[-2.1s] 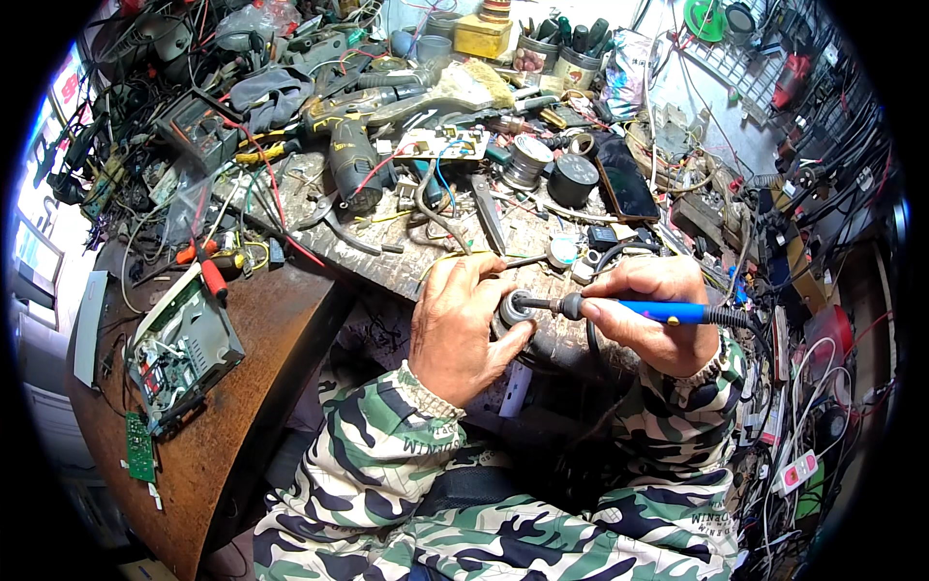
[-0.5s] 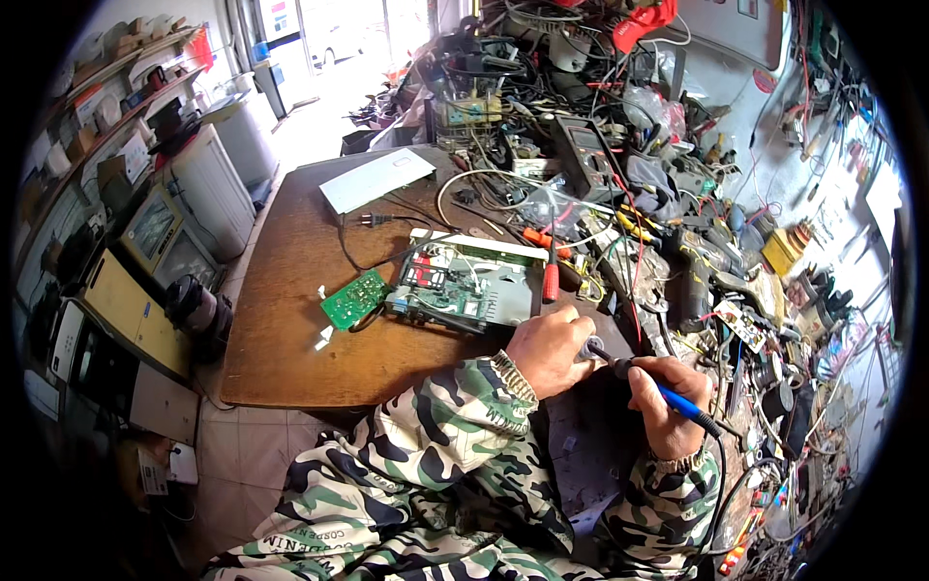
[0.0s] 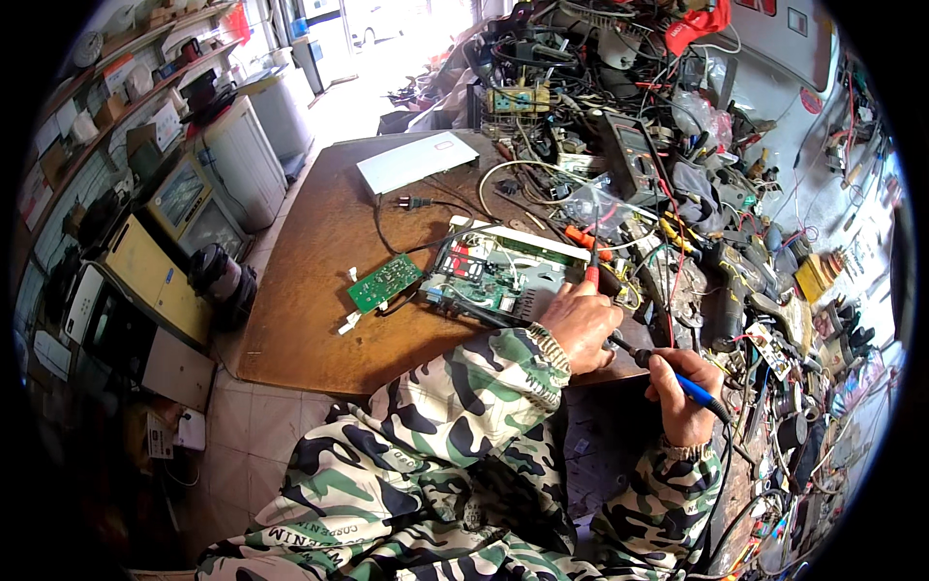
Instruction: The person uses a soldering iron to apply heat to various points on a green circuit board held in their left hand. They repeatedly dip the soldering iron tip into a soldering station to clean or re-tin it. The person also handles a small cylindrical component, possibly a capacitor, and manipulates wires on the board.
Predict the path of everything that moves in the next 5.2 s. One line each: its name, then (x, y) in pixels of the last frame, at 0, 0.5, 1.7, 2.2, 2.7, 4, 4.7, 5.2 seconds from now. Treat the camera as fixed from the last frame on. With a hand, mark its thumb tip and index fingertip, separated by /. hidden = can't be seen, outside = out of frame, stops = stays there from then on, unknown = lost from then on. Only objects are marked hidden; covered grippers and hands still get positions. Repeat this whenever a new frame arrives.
blue-handled soldering iron: (672, 376) (669, 370) (670, 371) (698, 371) (665, 365) (492, 355) (498, 364) (512, 360)
small green circuit board: (385, 282) (385, 282) (385, 282) (385, 282) (385, 282) (386, 281) (401, 303) (415, 310)
left hand: (604, 352)/(608, 326) (603, 350)/(605, 326) (603, 350)/(607, 327) (605, 342)/(600, 318) (441, 283)/(445, 270) (381, 292)/(384, 262) (399, 305)/(417, 281) (410, 316)/(418, 287)
right hand: (655, 359)/(653, 357) (653, 367)/(655, 360) (653, 366)/(652, 357) (692, 349)/(680, 357) (660, 360)/(663, 329) (479, 350)/(483, 326) (485, 364)/(493, 335) (497, 361)/(514, 330)

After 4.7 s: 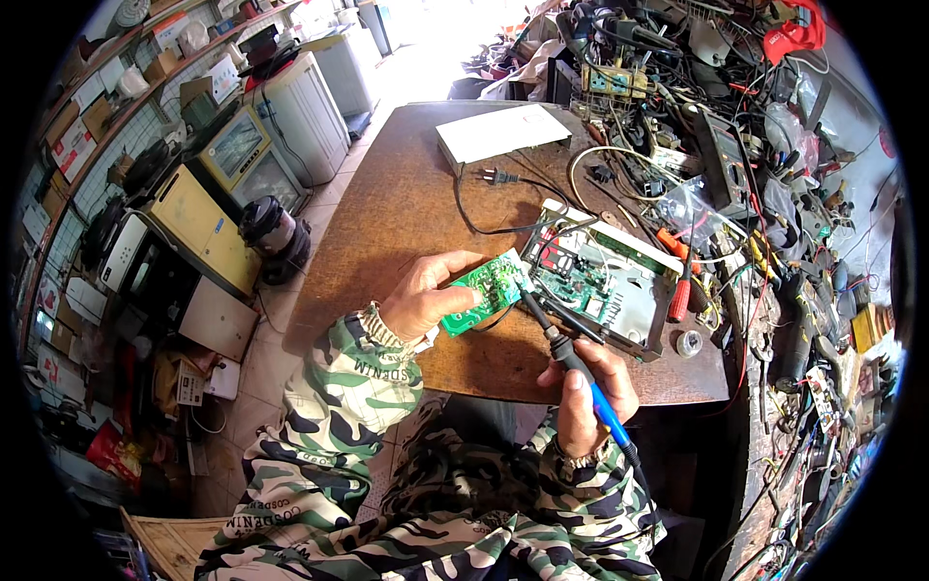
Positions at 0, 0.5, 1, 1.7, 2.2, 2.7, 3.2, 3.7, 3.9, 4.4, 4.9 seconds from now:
blue-handled soldering iron: (581, 376) (595, 373) (599, 369) (609, 373) (605, 377) (581, 388) (560, 392) (556, 392) (555, 393) (580, 382) (598, 367)
small green circuit board: (482, 292) (498, 303) (500, 328) (502, 333) (500, 308) (481, 303) (477, 301) (476, 302) (475, 302) (483, 300) (531, 343)
left hand: (480, 295)/(499, 268) (489, 308)/(504, 277) (504, 352)/(522, 315) (502, 356)/(524, 316) (491, 317)/(507, 283) (479, 288)/(504, 271) (462, 266)/(486, 265) (467, 267)/(487, 273) (466, 266)/(486, 273) (474, 276)/(495, 269) (532, 373)/(532, 316)
right hand: (567, 375)/(579, 343) (580, 372)/(602, 340) (586, 373)/(608, 342) (598, 376)/(624, 343) (593, 381)/(615, 346) (568, 392)/(579, 357) (546, 388)/(557, 357) (544, 386)/(554, 359) (543, 386)/(553, 360) (559, 376)/(590, 346) (556, 366)/(597, 328)

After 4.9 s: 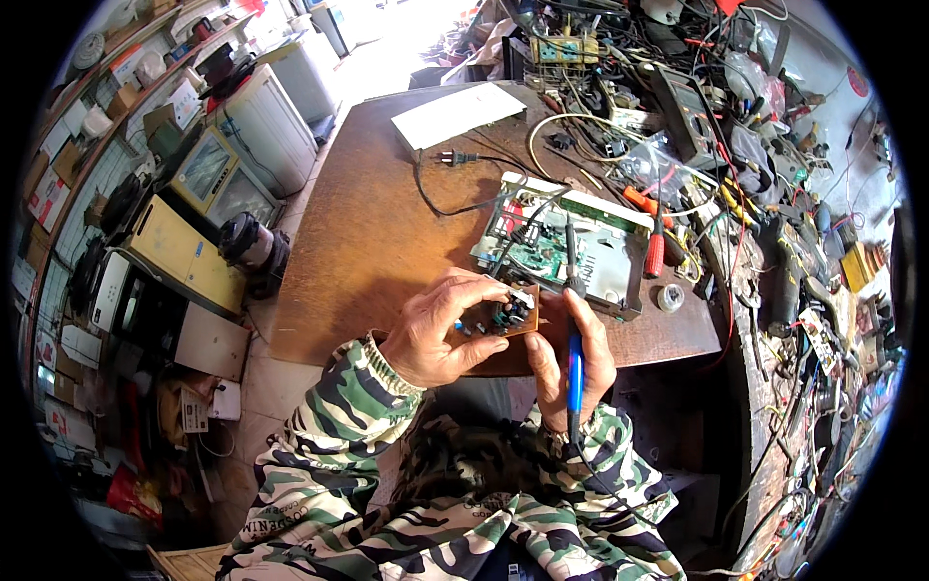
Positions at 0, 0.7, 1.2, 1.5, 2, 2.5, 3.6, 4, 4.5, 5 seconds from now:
blue-handled soldering iron: (575, 331) (566, 328) (571, 327) (578, 340) (567, 346) (538, 357) (522, 361) (551, 350) (567, 346) (564, 347)
small green circuit board: (501, 314) (497, 312) (494, 296) (470, 283) (444, 274) (442, 279) (444, 282) (449, 283) (456, 350) (462, 353)
left hand: (509, 345)/(499, 288) (496, 332)/(506, 289) (494, 311)/(496, 268) (467, 283)/(471, 249) (419, 250)/(454, 248) (416, 250)/(451, 257) (420, 251)/(447, 256) (426, 260)/(459, 252) (410, 379)/(448, 327) (422, 377)/(457, 324)
right hand: (533, 336)/(569, 292) (525, 335)/(556, 285) (541, 328)/(568, 284) (564, 348)/(584, 288) (564, 364)/(550, 304) (524, 359)/(532, 320) (507, 360)/(513, 327) (533, 350)/(552, 315) (549, 350)/(575, 312) (547, 353)/(570, 315)

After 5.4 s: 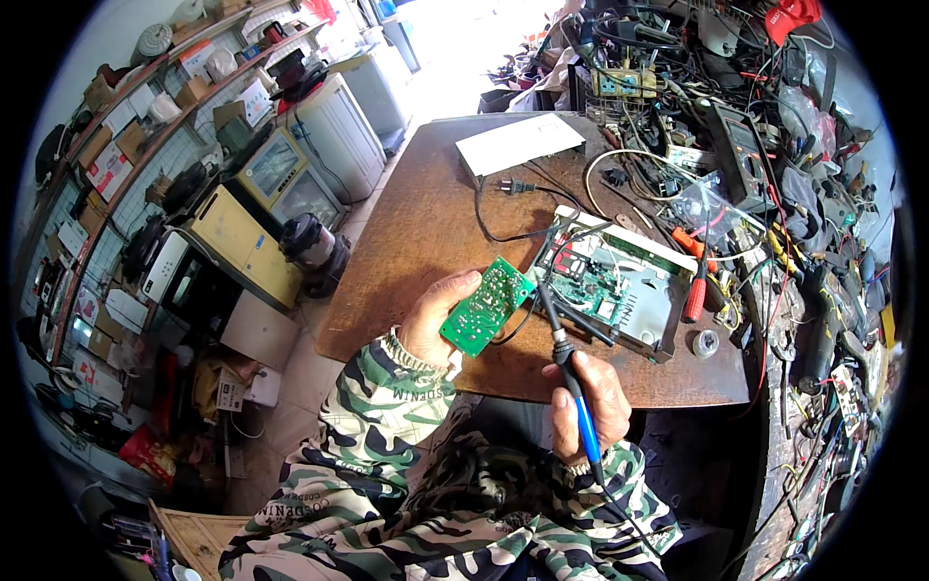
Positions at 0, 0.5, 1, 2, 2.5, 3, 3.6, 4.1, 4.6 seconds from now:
blue-handled soldering iron: (573, 388) (554, 393) (553, 392) (552, 395) (552, 395) (550, 396) (550, 397) (577, 381) (550, 357)
small green circuit board: (486, 306) (487, 314) (486, 314) (488, 317) (487, 317) (486, 317) (486, 317) (493, 314) (518, 320)
left hand: (468, 272)/(502, 280) (466, 275)/(502, 286) (474, 283)/(499, 285) (477, 282)/(502, 290) (479, 284)/(503, 291) (482, 285)/(506, 294) (482, 284)/(506, 294) (481, 283)/(507, 280) (502, 299)/(536, 279)
right hand: (557, 391)/(579, 352) (540, 396)/(551, 363) (539, 395)/(549, 361) (540, 395)/(548, 361) (541, 393)/(548, 361) (539, 394)/(545, 362) (539, 394)/(545, 361) (551, 380)/(572, 346) (491, 383)/(537, 324)

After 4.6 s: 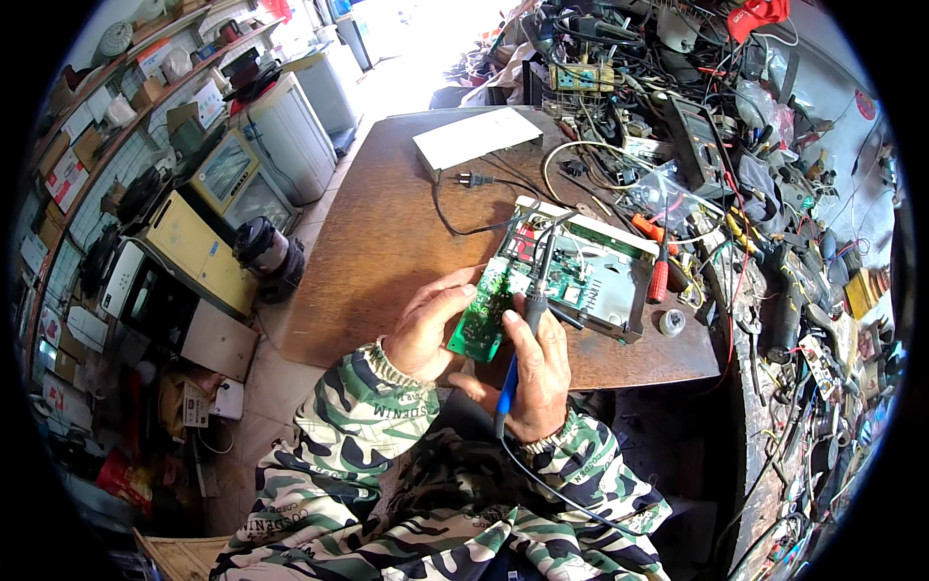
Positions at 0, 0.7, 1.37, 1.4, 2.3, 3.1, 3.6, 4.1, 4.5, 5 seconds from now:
blue-handled soldering iron: (523, 344) (550, 353) (560, 353) (560, 353) (555, 355) (562, 366) (578, 375) (589, 399) (580, 401) (578, 401)
small green circuit board: (488, 309) (513, 322) (529, 329) (528, 329) (518, 334) (510, 345) (521, 344) stops
left hand: (470, 289)/(501, 268) (488, 308)/(506, 276) (509, 310)/(530, 273) (509, 310)/(530, 273) (499, 316)/(521, 287) (470, 315)/(505, 294) (474, 307)/(511, 292) stops
right hand: (465, 375)/(509, 312) (498, 378)/(537, 327) (520, 388)/(555, 332) (520, 389)/(554, 332) (521, 389)/(547, 336) (520, 393)/(543, 344) (544, 394)/(572, 339) (578, 406)/(589, 366) (571, 410)/(580, 374) (567, 406)/(576, 370)

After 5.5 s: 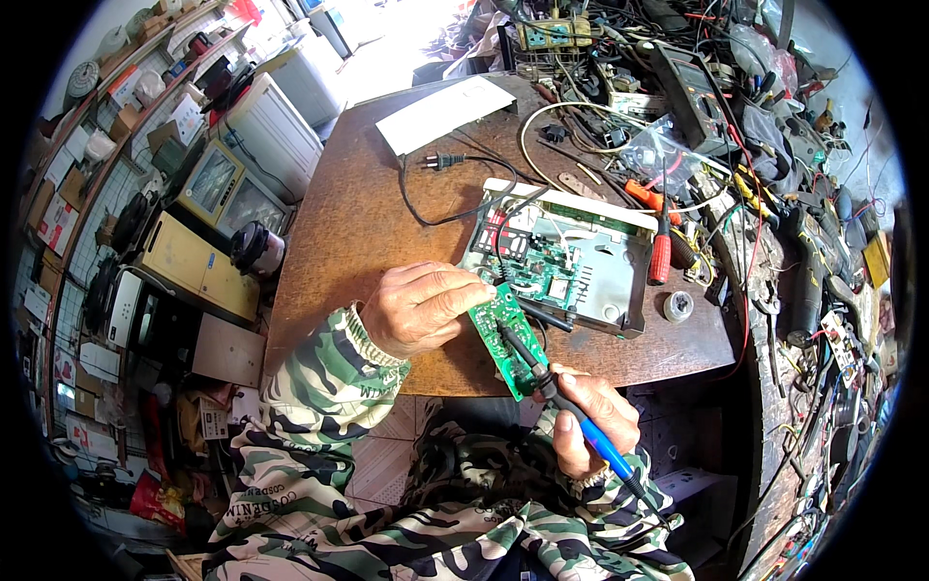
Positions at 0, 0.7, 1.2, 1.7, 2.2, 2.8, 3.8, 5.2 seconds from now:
blue-handled soldering iron: (568, 408) (570, 407) (566, 395) (583, 380) (573, 387) (533, 399) (517, 412) (503, 411)
small green circuit board: (508, 340) (509, 340) (516, 351) (539, 346) (529, 343) (511, 346) (465, 323) (469, 326)
left hand: (454, 305)/(488, 285) (455, 302)/(488, 286) (481, 316)/(490, 297) (507, 327)/(503, 307) (508, 330)/(504, 314) (492, 303)/(507, 310) (426, 288)/(479, 284) (425, 292)/(486, 288)
right hand: (557, 414)/(563, 375) (559, 414)/(565, 376) (507, 412)/(547, 368) (553, 385)/(578, 352) (539, 385)/(566, 357) (510, 387)/(515, 373) (483, 439)/(497, 382) (502, 411)/(499, 376)

